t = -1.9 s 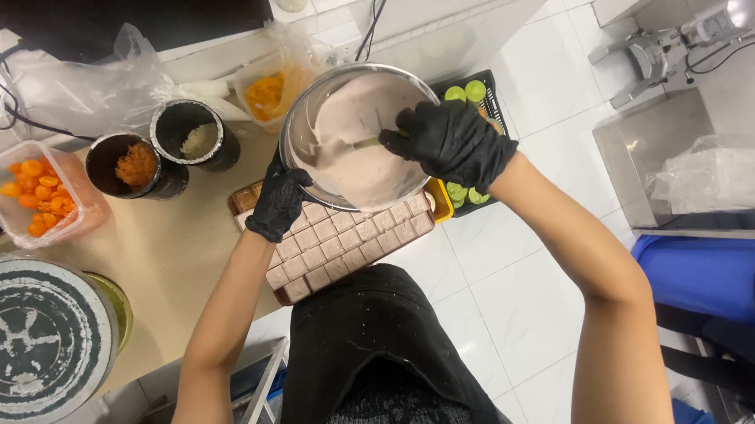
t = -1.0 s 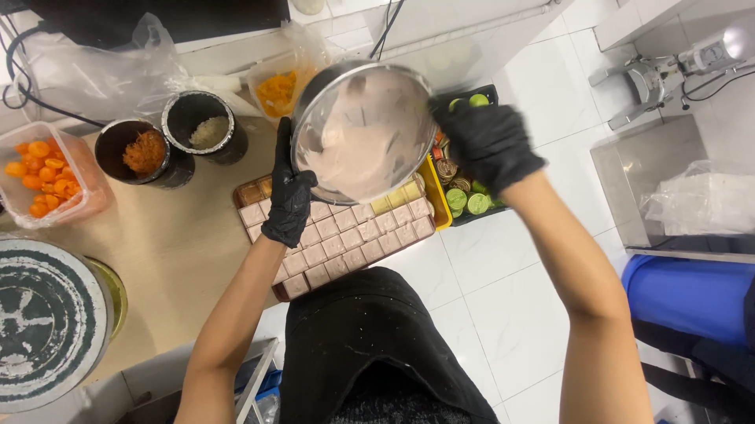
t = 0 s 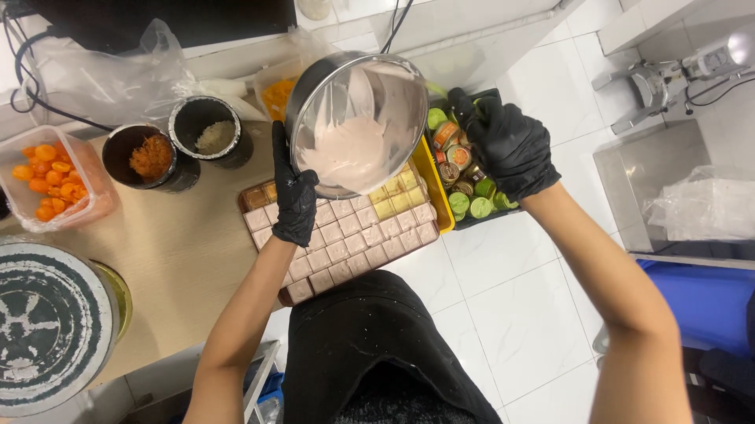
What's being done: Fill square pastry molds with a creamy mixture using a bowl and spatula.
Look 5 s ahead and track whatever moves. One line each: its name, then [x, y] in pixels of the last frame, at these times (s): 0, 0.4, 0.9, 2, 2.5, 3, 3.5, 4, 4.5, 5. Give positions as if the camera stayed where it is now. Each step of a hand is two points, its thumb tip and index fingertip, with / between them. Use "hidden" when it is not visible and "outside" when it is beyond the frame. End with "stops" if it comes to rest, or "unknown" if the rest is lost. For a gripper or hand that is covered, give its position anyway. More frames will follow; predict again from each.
stainless steel mixing bowl: [356, 125] [361, 128] [353, 123] [350, 104] [345, 116] [344, 121] [331, 123] [332, 122] [334, 123] [328, 111]
green-handled spatula: [422, 82] [411, 84] [407, 71] [389, 84] [421, 106] [399, 157] [392, 164] [395, 157] [402, 172] [411, 167]
left hand: [318, 171]/[280, 125] [320, 180]/[288, 126] [315, 174]/[282, 126] [300, 158]/[300, 142] [305, 172]/[304, 163] [303, 174]/[300, 159] [297, 178]/[292, 164] [298, 179]/[292, 164] [301, 178]/[297, 168] [300, 166]/[303, 164]
right hand: [480, 121]/[457, 88] [459, 107]/[434, 81] [434, 94]/[428, 67] [435, 117]/[432, 86] [466, 148]/[454, 119] [431, 193]/[429, 176] [425, 199]/[422, 182] [425, 195]/[424, 177] [433, 209]/[430, 191] [444, 208]/[438, 190]

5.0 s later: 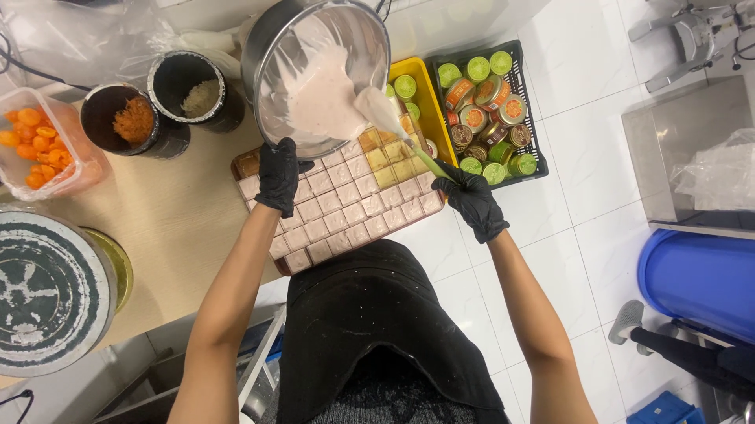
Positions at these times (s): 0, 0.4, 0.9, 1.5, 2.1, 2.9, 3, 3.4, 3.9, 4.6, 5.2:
stainless steel mixing bowl: [317, 78] [350, 74] [356, 81] [355, 81] [347, 80] [365, 102] [367, 104] [367, 100] [366, 100] [363, 100] [370, 119]
green-handled spatula: [407, 140] [413, 110] [418, 138] [418, 148] [418, 145] [415, 157] [420, 165] [415, 150] [422, 161] [423, 167] [427, 165]
left hand: [290, 139]/[293, 137] [315, 134]/[312, 120] [318, 139]/[314, 120] [318, 141]/[314, 123] [313, 137]/[310, 125] [324, 161]/[319, 145] [326, 159]/[316, 138] [326, 158]/[319, 145] [329, 160]/[328, 150] [325, 157]/[315, 143] [331, 178]/[326, 159]
right hand: [442, 185]/[436, 166] [445, 155]/[444, 137] [448, 174]/[445, 156] [447, 183]/[445, 164] [445, 187]/[443, 170] [446, 189]/[443, 173] [451, 198]/[450, 181] [445, 189]/[446, 173] [451, 200]/[452, 183] [451, 206]/[454, 189] [458, 208]/[456, 190]

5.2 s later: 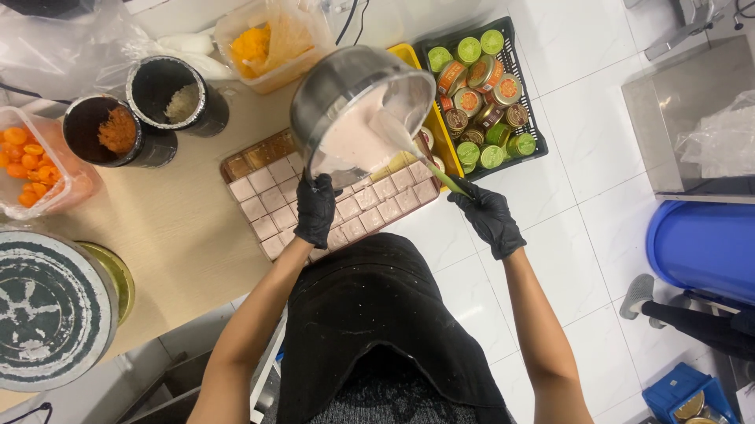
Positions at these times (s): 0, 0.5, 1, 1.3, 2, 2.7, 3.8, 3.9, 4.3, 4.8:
stainless steel mixing bowl: [361, 113] [376, 127] [377, 128] [379, 126] [379, 124] [366, 117] [365, 105] [367, 103] [397, 107] [401, 111]
green-handled spatula: [421, 158] [427, 176] [427, 183] [434, 167] [428, 181] [430, 185] [421, 198] [429, 196] [471, 119] [445, 156]
left hand: [325, 176]/[318, 156] [338, 180]/[326, 164] [338, 181]/[320, 159] [338, 177]/[321, 156] [337, 174]/[318, 150] [328, 175]/[314, 154] [331, 162]/[334, 156] [334, 161]/[333, 153] [350, 165]/[347, 147] [355, 164]/[352, 148]
right hand: [455, 200]/[453, 182] [460, 212]/[460, 193] [459, 216]/[458, 200] [459, 203]/[461, 185] [457, 212]/[455, 199] [466, 217]/[465, 202] [457, 226]/[453, 210] [465, 224]/[462, 208] [493, 152]/[493, 137] [475, 189]/[471, 189]

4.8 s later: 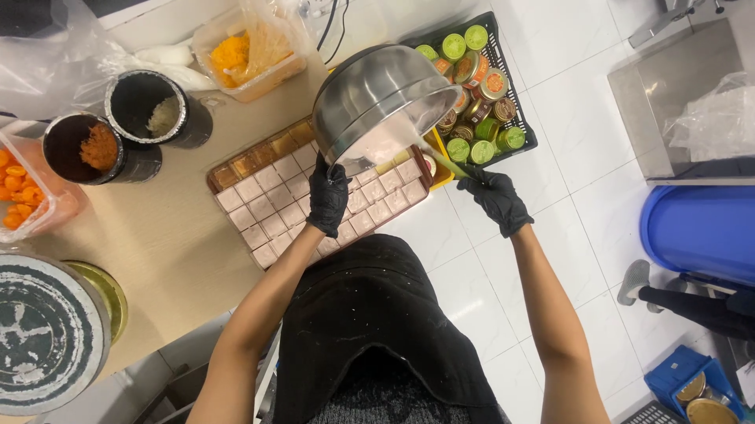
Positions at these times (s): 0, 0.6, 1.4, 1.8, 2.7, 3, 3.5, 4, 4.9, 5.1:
stainless steel mixing bowl: [383, 108] [381, 111] [380, 112] [378, 110] [355, 97] [363, 93] stops
green-handled spatula: [431, 152] [424, 167] [433, 176] [433, 175] [422, 175] [404, 124] [388, 146] [396, 144] [408, 146] [411, 146]
left hand: [341, 165]/[336, 149] [339, 167]/[322, 143] [340, 170]/[325, 148] [338, 167]/[328, 151] [323, 154]/[320, 145] [326, 153]/[316, 134] stops
right hand: [463, 183]/[459, 183] [457, 197]/[451, 194] [465, 205]/[464, 192] [468, 206]/[466, 192] [460, 212]/[458, 197] [431, 151]/[422, 132] [420, 164]/[430, 165] [435, 168]/[426, 162] [444, 173]/[437, 165] [452, 173]/[447, 164]

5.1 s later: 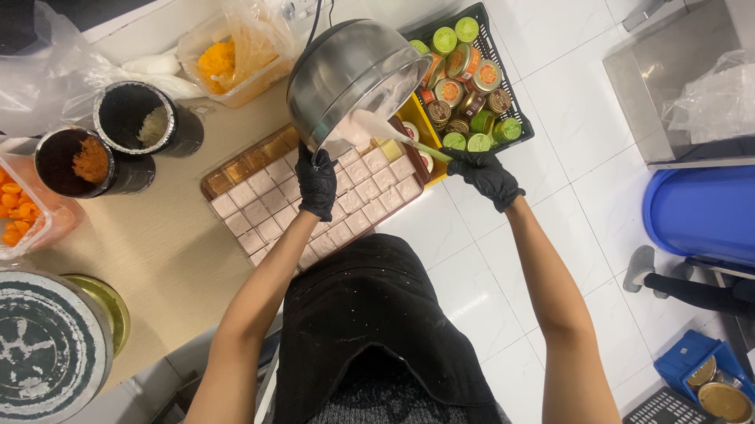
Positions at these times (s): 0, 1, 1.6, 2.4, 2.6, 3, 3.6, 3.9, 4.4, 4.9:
green-handled spatula: [407, 140] [416, 141] [446, 116] [399, 156] [401, 157] [424, 125] [403, 153] [414, 154] [418, 164] [404, 165]
right hand: [450, 165]/[445, 157] [451, 164]/[444, 151] [466, 150]/[462, 127] [431, 192]/[422, 174] [440, 194]/[434, 178] [449, 158]/[445, 141] [444, 181]/[435, 169] [464, 185]/[451, 171] [464, 195]/[459, 184] [445, 196]/[442, 183]

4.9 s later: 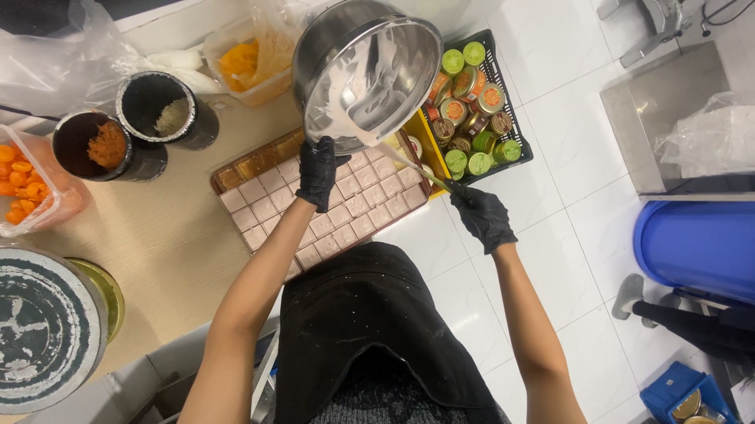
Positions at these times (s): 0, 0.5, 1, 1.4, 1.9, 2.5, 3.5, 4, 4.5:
stainless steel mixing bowl: [367, 78] [313, 80] [293, 100] [271, 87] [245, 90] [278, 92] [295, 99] [288, 96] [286, 70]
green-handled spatula: [415, 167] [385, 88] [331, 43] [312, 95] [302, 107] [296, 44] [274, 113] [286, 75] [296, 63]
left hand: [328, 137]/[328, 129] [284, 148]/[289, 136] [259, 172]/[259, 152] [254, 172]/[256, 154] [224, 170]/[219, 147] [252, 166]/[246, 150] [251, 166]/[244, 139] [249, 163]/[237, 136] [257, 156]/[241, 124]
right hand: [453, 200]/[450, 187] [449, 143]/[444, 121] [379, 74]/[372, 60] [368, 111]/[322, 83] [375, 127]/[329, 99] [379, 96]/[344, 69] [321, 101]/[281, 90] [354, 86]/[304, 66] [373, 78]/[336, 52]

